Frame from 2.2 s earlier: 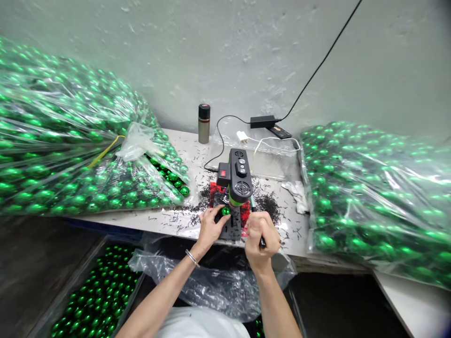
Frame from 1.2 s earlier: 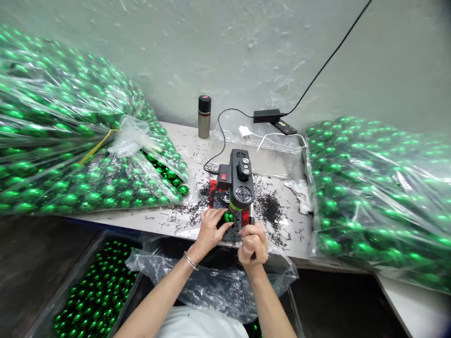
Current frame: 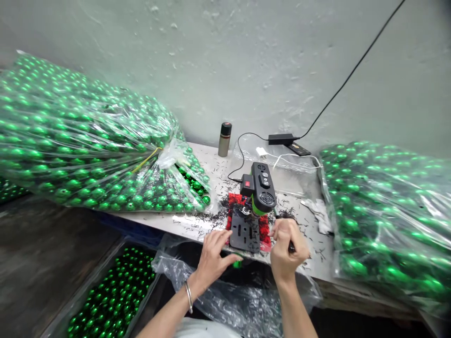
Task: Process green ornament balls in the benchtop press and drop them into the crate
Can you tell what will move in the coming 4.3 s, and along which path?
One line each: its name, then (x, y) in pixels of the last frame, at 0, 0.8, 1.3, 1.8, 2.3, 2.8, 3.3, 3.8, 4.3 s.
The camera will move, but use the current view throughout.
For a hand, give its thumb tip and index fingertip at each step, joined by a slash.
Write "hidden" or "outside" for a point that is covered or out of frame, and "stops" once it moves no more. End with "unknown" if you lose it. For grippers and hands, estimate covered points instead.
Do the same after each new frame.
black press lever handle: (290, 244) (284, 249) (283, 250) (285, 250) (287, 249) (283, 252) (271, 253) (286, 250) (286, 245)
green ornament ball: (206, 199) (213, 201) (215, 210) (226, 216) (239, 221) (246, 227) (247, 228) (245, 227) hidden
left hand: (239, 250)/(233, 230) (215, 195)/(211, 196) (221, 212)/(219, 209) (225, 215)/(226, 209) (242, 224)/(240, 216) (249, 232)/(247, 222) (250, 233)/(247, 222) (248, 233)/(245, 221) (205, 193)/(206, 187)
right hand: (282, 224)/(275, 239) (278, 232)/(271, 245) (277, 232)/(270, 245) (278, 232)/(270, 244) (279, 230)/(272, 242) (276, 234)/(270, 248) (269, 249)/(260, 253) (279, 235)/(271, 245) (277, 228)/(269, 237)

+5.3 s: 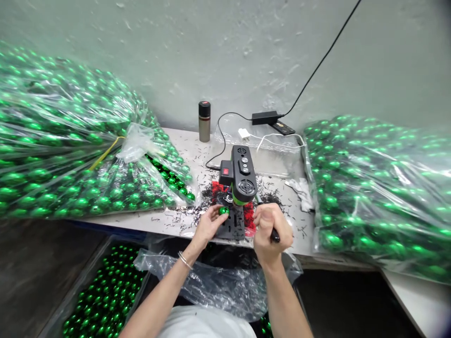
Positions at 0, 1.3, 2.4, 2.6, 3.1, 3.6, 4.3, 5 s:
black press lever handle: (273, 233) (252, 241) (263, 240) (264, 240) (263, 242) (262, 242) (261, 243) (254, 242)
green ornament ball: (223, 211) (231, 216) hidden hidden hidden hidden hidden hidden
green ornament ball: (190, 197) (190, 197) (190, 197) (205, 207) (228, 214) stops
left hand: (229, 215)/(224, 207) (233, 218)/(230, 209) (197, 200)/(196, 190) (210, 207)/(210, 201) (231, 218)/(231, 207) stops
right hand: (262, 212)/(255, 225) (248, 236)/(242, 240) (256, 222)/(251, 237) (256, 222)/(251, 236) (255, 223)/(249, 235) (254, 225)/(248, 235) (254, 226)/(248, 236) (250, 236)/(243, 240)

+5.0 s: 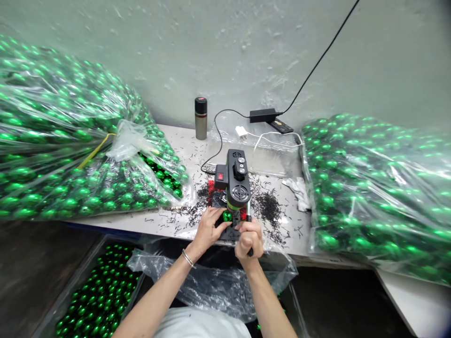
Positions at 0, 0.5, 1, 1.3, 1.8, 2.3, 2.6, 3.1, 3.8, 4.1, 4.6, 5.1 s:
black press lever handle: (249, 244) (255, 247) (261, 242) (260, 243) (259, 244) (257, 246) (257, 247) (250, 245) (245, 240) (266, 241) (260, 243) (259, 244)
green ornament ball: (227, 216) (226, 219) (207, 272) hidden hidden hidden hidden hidden hidden hidden hidden hidden
green ornament ball: hidden hidden hidden hidden (184, 195) (218, 211) (225, 214) (227, 216) (227, 216) (225, 218) hidden hidden
left hand: (229, 221)/(228, 210) (230, 219)/(228, 209) (202, 222)/(202, 206) (183, 184)/(182, 181) (188, 200)/(187, 188) (221, 213)/(220, 205) (226, 218)/(226, 207) (229, 221)/(227, 211) (230, 220)/(228, 210) (227, 224)/(225, 213) (181, 184)/(179, 183) (186, 184)/(184, 178)
right hand: (246, 238)/(239, 242) (252, 231)/(244, 241) (254, 224)/(247, 240) (253, 225)/(246, 240) (252, 226)/(244, 238) (251, 227)/(243, 240) (251, 227)/(243, 240) (247, 236)/(239, 243) (243, 237)/(236, 241) (256, 221)/(249, 234) (254, 222)/(246, 237) (253, 224)/(245, 237)

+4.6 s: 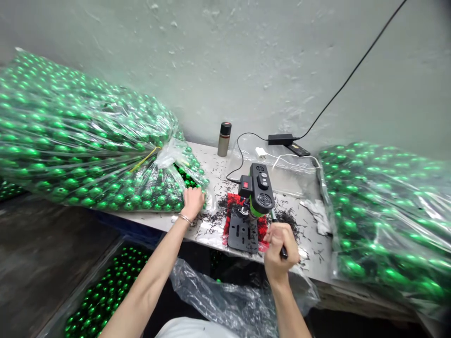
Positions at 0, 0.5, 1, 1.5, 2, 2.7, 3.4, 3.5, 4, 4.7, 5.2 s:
black press lever handle: (282, 250) (280, 251) (283, 251) (281, 253) (270, 253) (281, 253) (283, 249) (283, 249) (282, 251) (272, 255) (264, 250)
green ornament ball: hidden (206, 192) (230, 214) (247, 224) (248, 224) (245, 226) (214, 272) hidden hidden hidden hidden
green ornament ball: hidden hidden (207, 205) (207, 205) (207, 205) (207, 205) (211, 205) (212, 204) (238, 223) (247, 225) (248, 226)
left hand: (204, 193)/(202, 192) (208, 193)/(207, 188) (228, 215)/(228, 213) (247, 231)/(246, 222) (248, 232)/(246, 222) (248, 232)/(245, 222) (211, 209)/(212, 201) (215, 208)/(214, 201) (243, 225)/(239, 220) (247, 231)/(247, 223) (247, 232)/(247, 223)
right hand: (276, 230)/(268, 243) (275, 232)/(266, 244) (276, 232)/(268, 244) (273, 234)/(267, 245) (267, 247)/(259, 251) (277, 236)/(268, 245) (277, 230)/(268, 242) (276, 230)/(268, 242) (275, 232)/(268, 244) (268, 242)/(261, 249) (262, 246)/(255, 250)

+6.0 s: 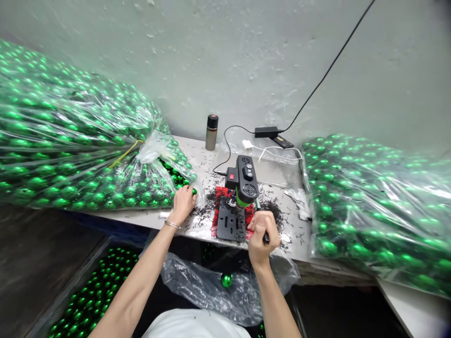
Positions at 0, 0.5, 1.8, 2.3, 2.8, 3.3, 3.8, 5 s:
black press lever handle: (265, 236) (265, 237) hidden (263, 238) (263, 238) (263, 238) (263, 238) (253, 236)
green ornament ball: (193, 192) (211, 205) (234, 213) (226, 207) (225, 212) (230, 217) (235, 217) (234, 218)
left hand: (196, 194)/(197, 190) (214, 205)/(213, 202) (234, 220)/(235, 207) (227, 212)/(228, 202) (224, 212)/(226, 208) (232, 221)/(231, 213) (235, 222)/(236, 214) (237, 223)/(235, 213)

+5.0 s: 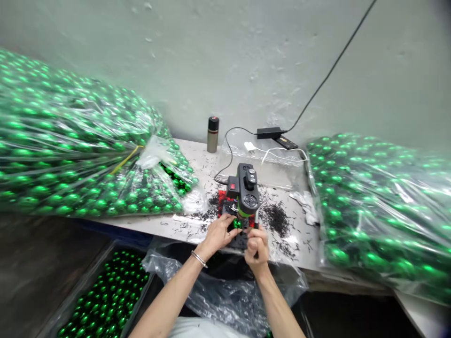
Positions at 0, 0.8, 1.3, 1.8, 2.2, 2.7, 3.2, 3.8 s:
black press lever handle: (256, 244) (271, 246) (269, 248) (268, 247) (268, 248) (268, 249) (260, 249) (257, 246)
green ornament ball: (237, 224) (209, 280) hidden hidden hidden hidden hidden hidden
green ornament ball: hidden hidden (195, 192) (223, 216) (234, 221) stops
left hand: (240, 229)/(237, 218) (188, 192)/(190, 188) (200, 193)/(199, 188) (228, 218)/(227, 213) (236, 226)/(237, 216) stops
right hand: (253, 241)/(247, 247) (263, 227)/(257, 241) (262, 230)/(255, 241) (262, 230)/(256, 244) (262, 231)/(255, 243) (262, 232)/(254, 243) (257, 243)/(250, 248) (253, 242)/(246, 247)

